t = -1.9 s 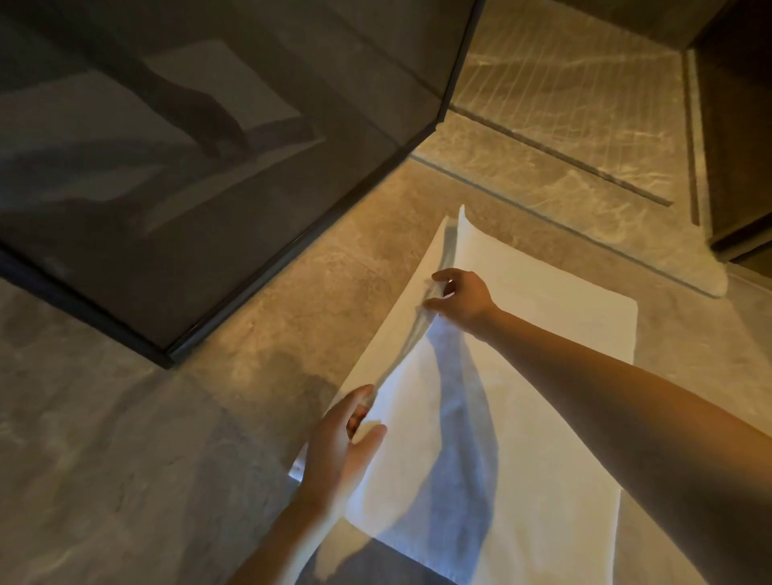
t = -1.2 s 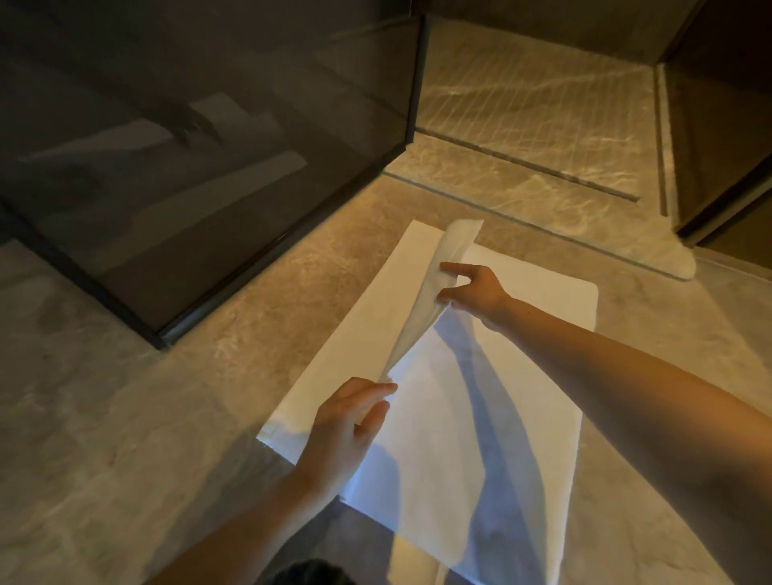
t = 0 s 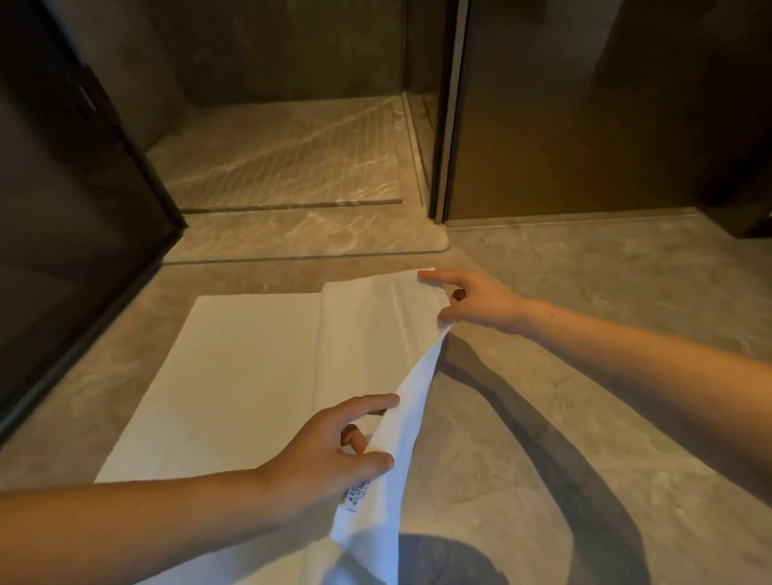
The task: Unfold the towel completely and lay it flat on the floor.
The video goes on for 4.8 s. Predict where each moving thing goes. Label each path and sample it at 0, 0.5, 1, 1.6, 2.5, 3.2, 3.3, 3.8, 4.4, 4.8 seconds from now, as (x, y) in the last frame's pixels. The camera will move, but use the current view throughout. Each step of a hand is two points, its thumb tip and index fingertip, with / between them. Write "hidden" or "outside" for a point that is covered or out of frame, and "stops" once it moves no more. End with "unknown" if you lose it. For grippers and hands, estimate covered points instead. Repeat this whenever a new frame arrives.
white towel: (308, 416) (389, 423) (410, 409) (395, 407) (389, 406) (393, 376) (388, 376) (392, 371) (391, 394) (391, 394)
left hand: (389, 460)/(401, 402) (593, 467)/(588, 410) (634, 491)/(622, 441) (641, 502)/(627, 456) (593, 448)/(597, 416) (514, 380)/(506, 355) (513, 381)/(504, 358) (513, 382)/(504, 358) (514, 378)/(505, 353) (500, 354)/(498, 333)
right hand: (437, 316)/(418, 274) (543, 317)/(523, 277) (594, 344)/(574, 301) (584, 360)/(570, 323) (580, 353)/(577, 322) (559, 297)/(569, 277) (561, 286)/(572, 282) (571, 292)/(564, 274) (514, 309)/(513, 289) (508, 298)/(509, 284)

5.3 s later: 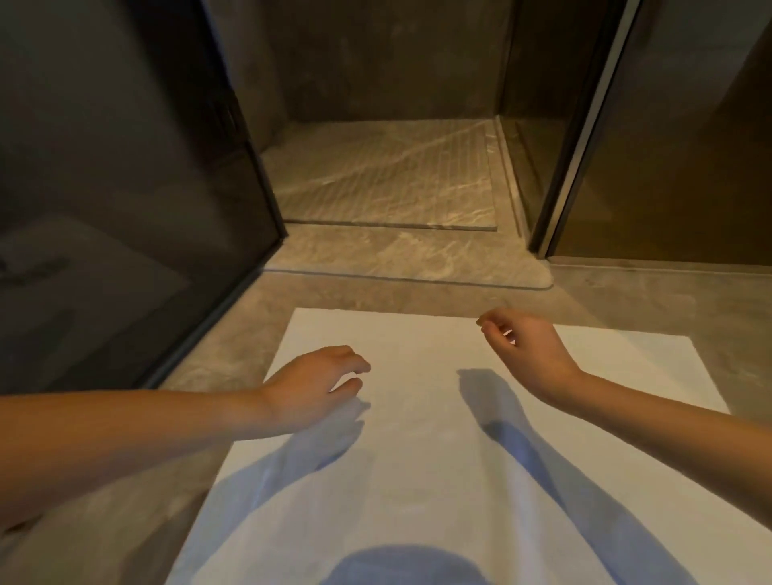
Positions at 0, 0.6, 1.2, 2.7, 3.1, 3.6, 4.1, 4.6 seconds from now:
left hand: (360, 377)/(370, 368) (317, 356)/(313, 325) (295, 369)/(296, 338) (316, 372)/(317, 339) (311, 400)/(313, 366) (275, 399)/(277, 368) (289, 490)/(302, 452) (239, 489)/(251, 446)
right hand: (486, 321)/(478, 327) (352, 348)/(360, 324) (341, 355)/(354, 331) (339, 365)/(347, 339) (338, 393)/(350, 363) (418, 403)/(430, 374) (300, 481)/(312, 441) (383, 490)/(396, 449)

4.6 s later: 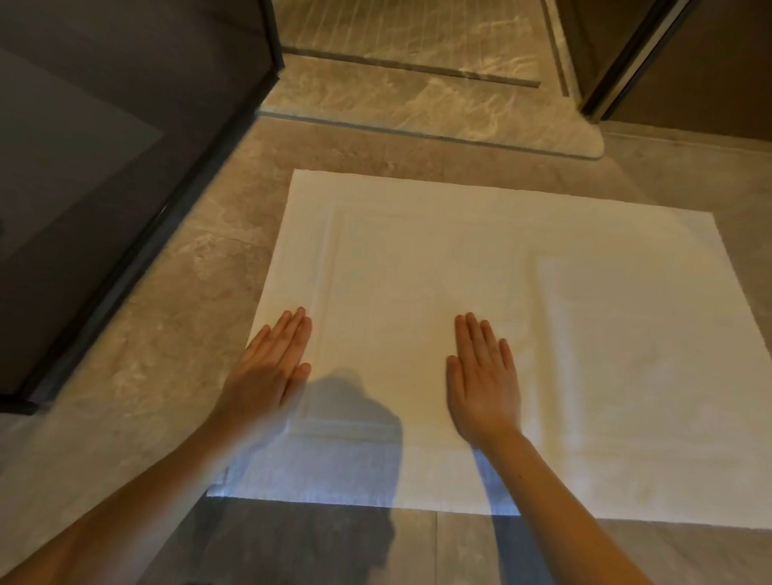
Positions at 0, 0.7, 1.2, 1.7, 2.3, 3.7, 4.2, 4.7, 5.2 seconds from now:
left hand: (303, 360)/(305, 318) (351, 441)/(356, 396) (338, 437)/(341, 388) (322, 439)/(326, 388) (530, 261)/(544, 219) (516, 280)/(507, 249) (519, 353)/(504, 321) (511, 362)/(495, 328) (520, 363)/(514, 323)
right hand: (458, 356)/(465, 318) (359, 425)/(366, 381) (439, 423)/(449, 378) (481, 435)/(497, 390) (599, 276)/(609, 242) (652, 295)/(657, 267) (567, 329)/(567, 295) (576, 362)/(577, 326) (689, 371)/(700, 341)

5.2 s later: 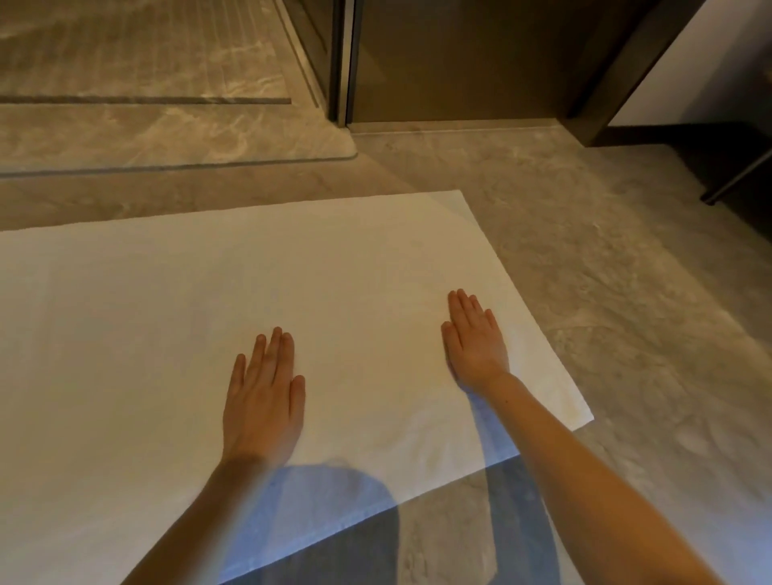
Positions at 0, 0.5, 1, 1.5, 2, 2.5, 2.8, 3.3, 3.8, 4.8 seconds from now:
left hand: (293, 373)/(284, 334) (349, 434)/(340, 397) (350, 436)/(341, 393) (417, 362)/(411, 326) (451, 350)/(442, 316) (415, 292)/(416, 260) (414, 295)/(412, 264) (407, 259)/(402, 228) (392, 255)/(384, 228) (367, 250)/(363, 219)
right hand: (452, 321)/(456, 292) (360, 421)/(360, 377) (459, 381)/(459, 345) (429, 353)/(432, 318) (518, 353)/(527, 323) (423, 298)/(425, 271) (458, 293)/(461, 265) (478, 286)/(486, 261) (394, 240)/(388, 219) (402, 226)/(405, 206)

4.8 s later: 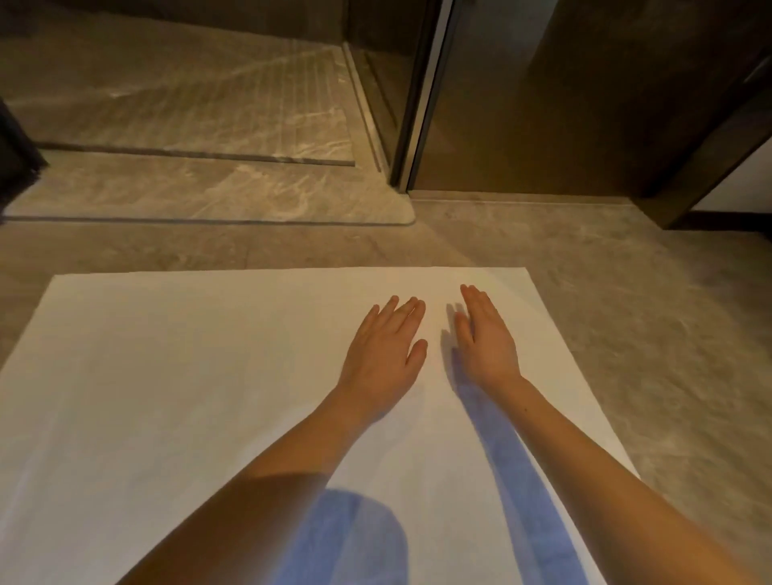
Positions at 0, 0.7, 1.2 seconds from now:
left hand: (420, 336)/(418, 300) (294, 471)/(291, 417) (292, 478)/(288, 422)
right hand: (461, 311)/(464, 287) (322, 456)/(329, 406) (322, 461)/(328, 408)

